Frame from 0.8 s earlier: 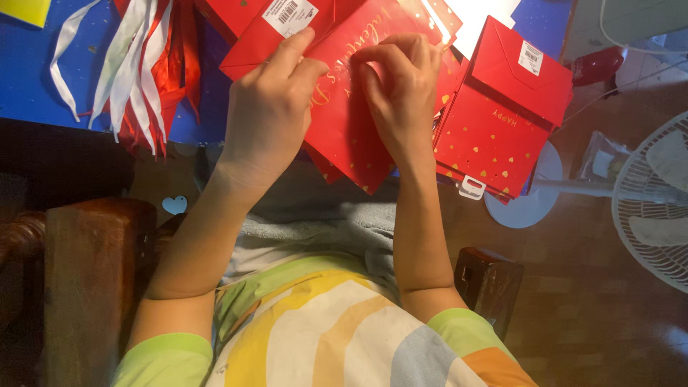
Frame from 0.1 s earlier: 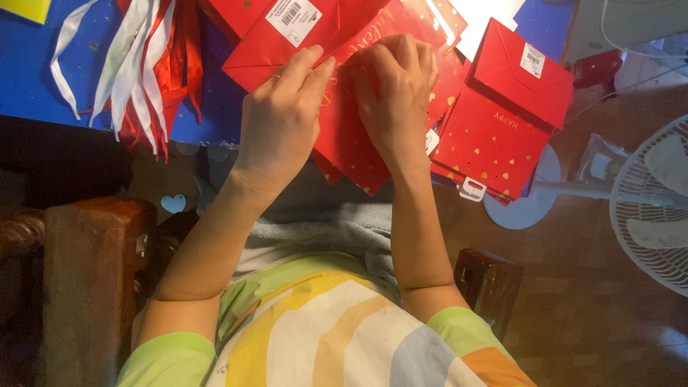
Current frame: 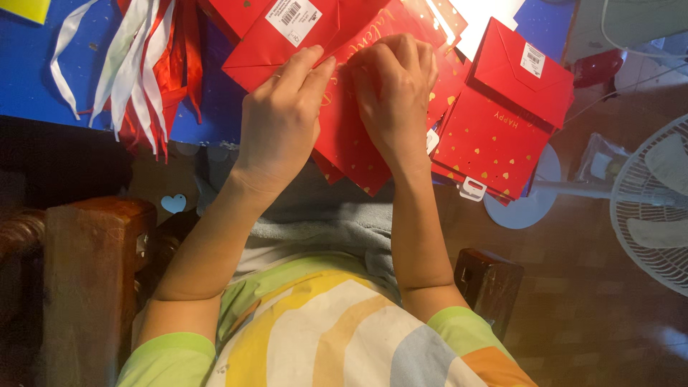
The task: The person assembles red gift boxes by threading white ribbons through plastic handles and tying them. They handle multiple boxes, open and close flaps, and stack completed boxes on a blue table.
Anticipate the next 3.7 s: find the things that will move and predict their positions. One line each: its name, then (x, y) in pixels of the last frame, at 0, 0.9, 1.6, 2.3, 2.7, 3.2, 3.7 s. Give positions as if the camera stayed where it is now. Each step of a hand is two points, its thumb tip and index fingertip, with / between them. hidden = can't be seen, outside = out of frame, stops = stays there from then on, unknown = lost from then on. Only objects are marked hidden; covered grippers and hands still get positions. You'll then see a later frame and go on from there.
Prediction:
left hand: (310, 91)/(328, 59) (327, 86)/(332, 64) (330, 82)/(333, 65) (273, 144)/(283, 138) (235, 185)/(232, 189) (249, 172)/(248, 176) (248, 167)/(258, 162)
right hand: (353, 68)/(358, 62) (357, 76)/(357, 71) (355, 78)/(356, 64) (354, 149)/(350, 129) (287, 196)/(265, 164) (297, 189)/(274, 154) (313, 198)/(279, 184)

